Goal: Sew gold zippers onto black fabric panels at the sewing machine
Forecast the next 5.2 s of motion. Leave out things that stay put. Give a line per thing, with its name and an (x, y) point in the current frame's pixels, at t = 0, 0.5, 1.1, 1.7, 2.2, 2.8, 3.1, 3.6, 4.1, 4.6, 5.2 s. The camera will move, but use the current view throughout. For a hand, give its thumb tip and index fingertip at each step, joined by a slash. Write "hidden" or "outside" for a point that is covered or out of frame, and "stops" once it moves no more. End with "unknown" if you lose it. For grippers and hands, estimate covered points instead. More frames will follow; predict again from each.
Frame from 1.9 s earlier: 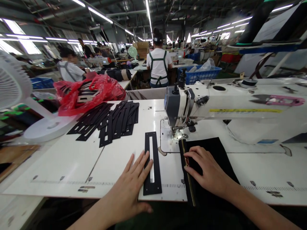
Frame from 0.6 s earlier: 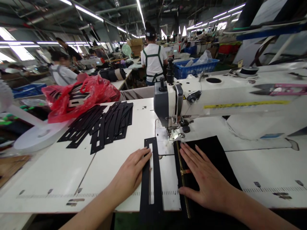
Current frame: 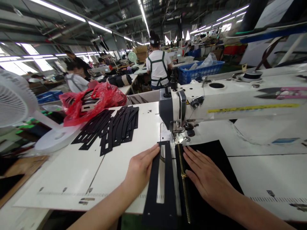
black slotted zipper frame strip: (161, 179) (182, 178) (180, 179) (183, 174) (182, 164) (181, 155) (181, 156) (182, 158) (182, 158) (182, 157) (181, 147)
black fabric panel with gold zipper: (211, 182) (207, 176) (212, 178) (209, 171) (206, 160) (202, 149) (202, 149) (202, 152) (204, 152) (205, 151) (202, 142)
left hand: (154, 157)/(162, 149) (175, 162)/(181, 155) (174, 164)/(180, 155) (178, 162)/(182, 156) (177, 155)/(181, 151) (177, 147)/(181, 143) (178, 148)/(180, 144) (177, 148)/(180, 143) (177, 146)/(181, 143) (178, 157)/(181, 154) (177, 145)/(179, 145)
right hand: (188, 171)/(182, 154) (190, 172)/(179, 153) (183, 173)/(177, 152) (190, 173)/(178, 155) (189, 167)/(178, 149) (190, 158)/(179, 139) (190, 159)/(178, 141) (189, 159)/(178, 141) (189, 154)/(178, 139) (192, 163)/(181, 147) (187, 150)/(177, 136)

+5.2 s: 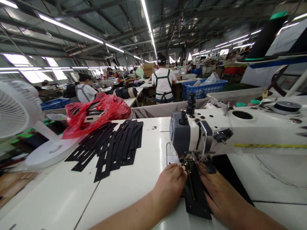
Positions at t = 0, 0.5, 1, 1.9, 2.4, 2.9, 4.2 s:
black slotted zipper frame strip: (193, 180) (192, 178) (193, 180) (191, 174) (190, 167) (190, 166) (189, 164)
black fabric panel with gold zipper: (221, 178) (220, 179) (220, 180) (219, 173) (219, 165) (216, 162) (215, 160)
left hand: (188, 178)/(190, 177) (187, 184)/(192, 176) (187, 188)/(193, 180) (188, 182)/(190, 179) (186, 179)/(189, 175) (185, 173)/(186, 173) (183, 172)/(186, 171)
right hand: (201, 185)/(188, 166) (195, 168)/(194, 170) (196, 159)/(196, 166) (206, 187)/(192, 180) (204, 177)/(191, 175) (201, 170)/(191, 170) (200, 168)/(194, 169)

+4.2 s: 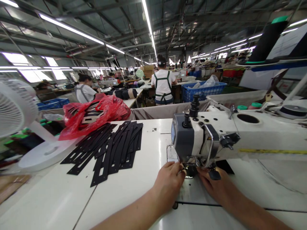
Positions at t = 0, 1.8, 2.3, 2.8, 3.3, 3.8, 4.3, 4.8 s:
black slotted zipper frame strip: (190, 168) (222, 183) (216, 177) (213, 172) (219, 175) (221, 175) (221, 176) (223, 173)
black fabric panel with gold zipper: (217, 165) (230, 212) (236, 212) (233, 216) (234, 212) stops
left hand: (184, 177)/(187, 175) outside/(223, 218) outside/(232, 217) (184, 181)/(189, 177) (184, 174)/(187, 177) (181, 171)/(185, 174) (185, 178)/(189, 180) (185, 177)/(187, 177)

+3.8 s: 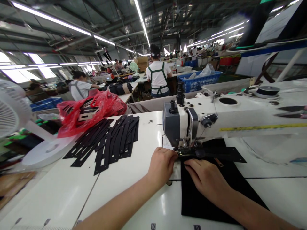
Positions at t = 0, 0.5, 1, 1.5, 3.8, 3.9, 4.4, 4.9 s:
black slotted zipper frame strip: (209, 155) (209, 155) (211, 153) (210, 151) (197, 159) (197, 159) (195, 174) (186, 185)
black fabric panel with gold zipper: (219, 183) (219, 183) (219, 181) (216, 180) (205, 181) (205, 181) (217, 183) (211, 184)
left hand: (175, 155)/(178, 157) (178, 161)/(183, 161) (178, 160)/(181, 160) (180, 158)/(181, 159) (185, 163)/(187, 158) (185, 162)/(187, 159) (180, 160)/(185, 162) (178, 168)/(181, 171)
right hand: (189, 165)/(183, 164) (189, 168)/(183, 171) (189, 162)/(181, 155) (188, 160)/(179, 153) (217, 175)/(202, 167) (218, 178)/(202, 170) (182, 193)/(172, 178) (214, 159)/(200, 156)

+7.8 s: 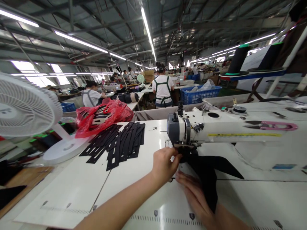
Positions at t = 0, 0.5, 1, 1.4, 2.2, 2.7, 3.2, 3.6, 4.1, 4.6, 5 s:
black slotted zipper frame strip: (204, 172) (189, 180) (187, 182) (186, 184) (186, 188) (187, 183) (187, 179) (188, 179) (187, 178) (185, 169) (185, 163)
black fabric panel with gold zipper: (211, 168) (208, 180) (208, 183) (207, 185) (206, 187) (207, 182) (207, 179) (208, 178) (207, 176) (204, 166) (202, 161)
left hand: (177, 153)/(177, 157) (178, 176)/(182, 175) (178, 171)/(178, 172) (179, 170)/(178, 172) (179, 168)/(183, 166) (179, 166)/(183, 163) (176, 167)/(183, 161) (181, 173)/(184, 169) (180, 173)/(184, 170) (180, 166)/(183, 164) (180, 162)/(182, 162)
right hand: (191, 183)/(185, 177) (206, 148)/(202, 150) (210, 150)/(205, 153) (204, 150)/(206, 155) (187, 168)/(183, 158) (186, 163)/(181, 156) (187, 173)/(184, 170) (190, 171)/(183, 164) (187, 175)/(183, 163) (187, 163)/(181, 157) (186, 156)/(180, 158)

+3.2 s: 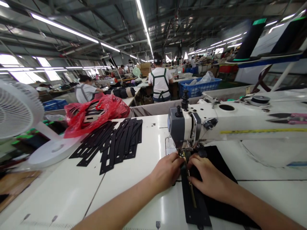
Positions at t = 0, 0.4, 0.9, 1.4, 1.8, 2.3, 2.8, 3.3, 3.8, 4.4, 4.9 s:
black slotted zipper frame strip: (192, 182) (193, 182) (192, 181) (190, 170) (189, 163) (189, 164) (189, 164) (187, 161) (187, 155) stops
black fabric panel with gold zipper: (216, 182) (217, 180) (215, 178) (211, 167) (209, 161) (210, 161) (209, 160) (209, 160) (208, 156) (210, 158) (208, 155)
left hand: (179, 168)/(187, 161) (185, 175)/(188, 170) (185, 175)/(188, 171) (184, 167)/(187, 164) (184, 163)/(185, 162) (186, 169)/(187, 166) (185, 169)/(188, 164) (181, 171)/(187, 168) (184, 167)/(185, 168) (186, 167)/(185, 170) (179, 163)/(183, 161)
right hand: (192, 175)/(189, 172) (196, 172)/(187, 164) (192, 177)/(187, 163) (192, 163)/(184, 156) (190, 155)/(183, 157) (189, 156)/(187, 156) (189, 154)/(187, 156) (192, 175)/(187, 162) (194, 166)/(187, 165) (197, 170)/(185, 164) (195, 163)/(186, 160)

